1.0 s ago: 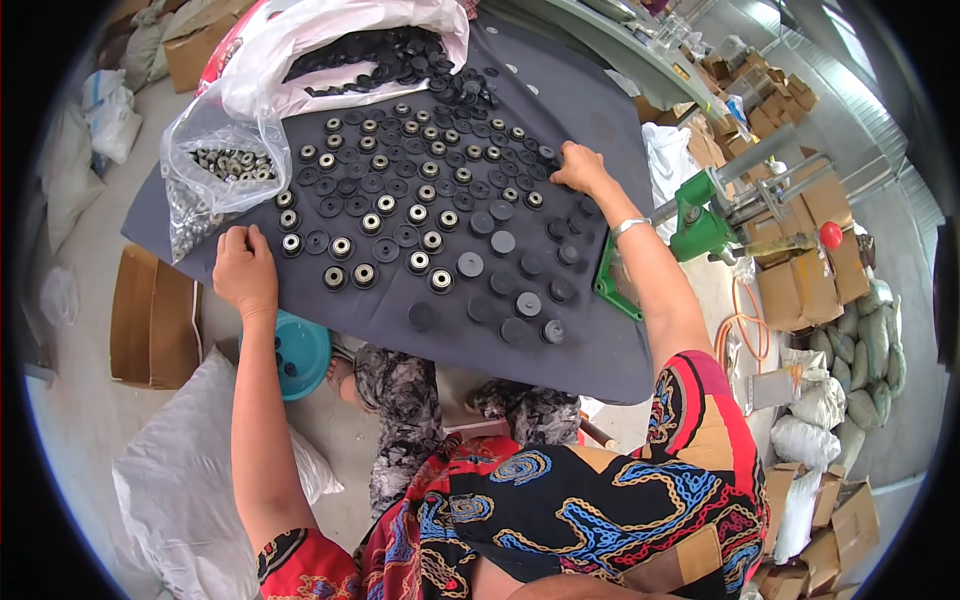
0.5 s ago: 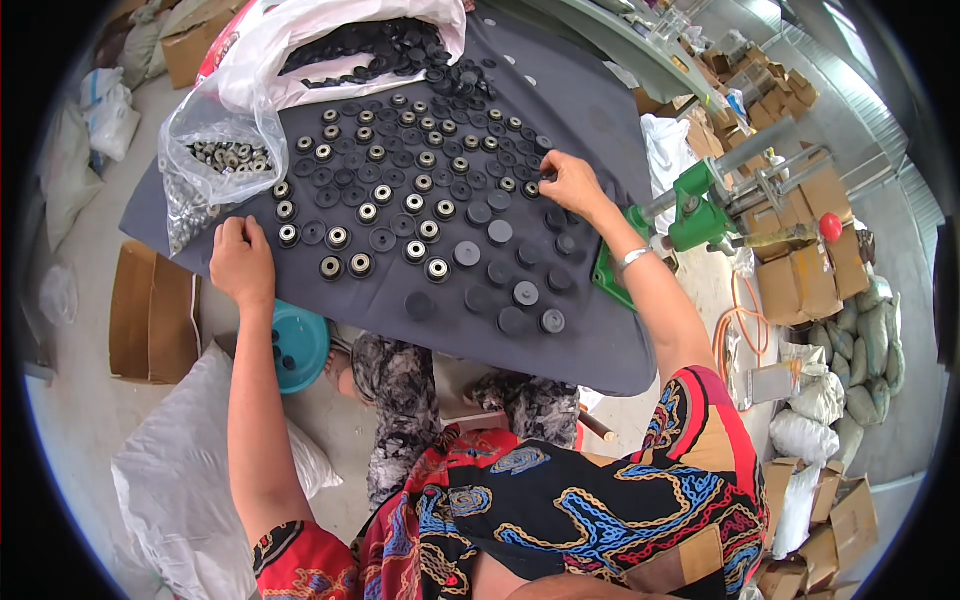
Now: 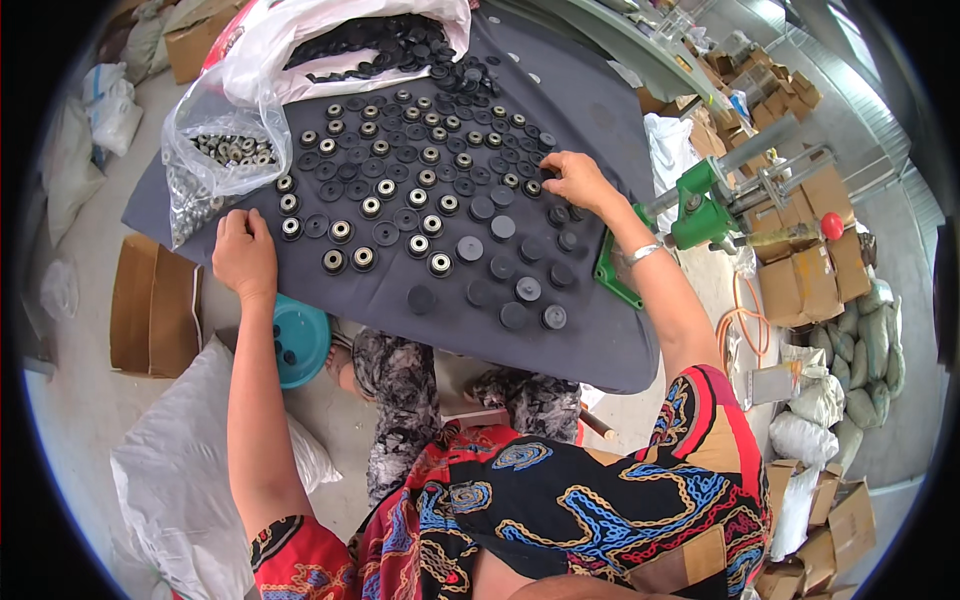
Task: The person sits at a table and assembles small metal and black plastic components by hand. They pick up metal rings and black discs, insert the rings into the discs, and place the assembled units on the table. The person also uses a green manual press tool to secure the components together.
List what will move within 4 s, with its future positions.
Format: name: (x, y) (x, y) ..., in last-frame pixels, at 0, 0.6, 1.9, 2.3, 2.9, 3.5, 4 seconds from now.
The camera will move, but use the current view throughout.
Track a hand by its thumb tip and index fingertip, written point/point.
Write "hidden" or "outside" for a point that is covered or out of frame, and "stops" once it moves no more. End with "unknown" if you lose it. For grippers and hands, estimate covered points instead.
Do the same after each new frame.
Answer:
black plastic disc: (547, 172) (535, 186) stops
black plastic disc: hidden hidden (527, 159) (512, 172) (509, 166) (520, 177) (520, 177)
right hand: (545, 186)/(542, 168) (536, 190)/(537, 173) (529, 172)/(527, 159) (515, 182)/(507, 164) (506, 172)/(502, 155) (581, 182)/(578, 169) (777, 277)/(782, 266)

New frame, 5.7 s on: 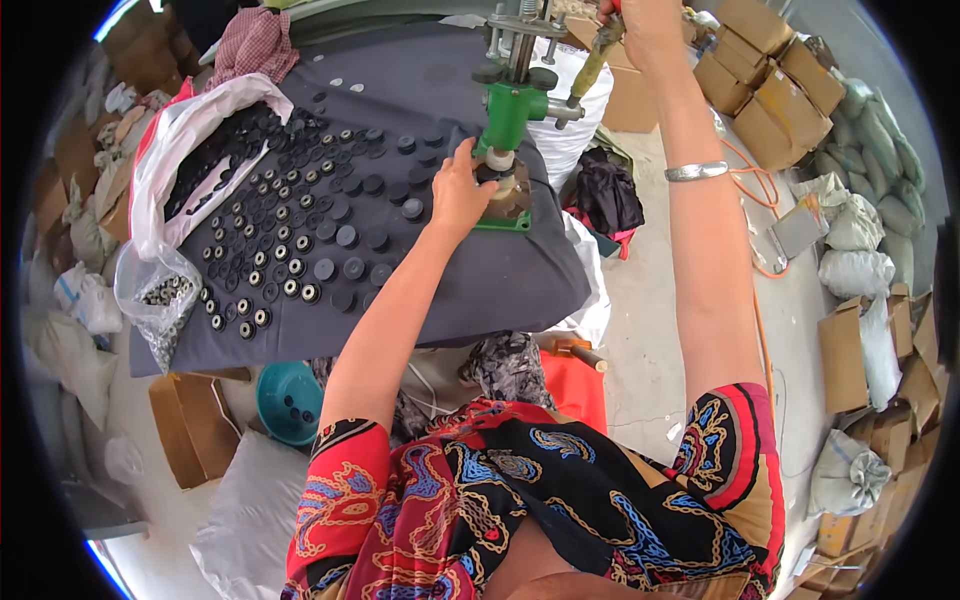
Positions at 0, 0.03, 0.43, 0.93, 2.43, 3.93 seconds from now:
press lever with red knob: (591, 67) (591, 68) (597, 83) (578, 161) (593, 67) (580, 152)
black round capped wheel: (489, 175) (490, 175) (493, 172) (413, 241) (492, 173) hidden
left hand: (493, 185)/(471, 139) (494, 185)/(472, 139) (500, 182)/(470, 136) (416, 182)/(407, 154) (493, 183)/(476, 120) (405, 190)/(406, 168)
right hand: outside outside outside (573, 217)/(568, 211) outside (590, 195)/(579, 184)

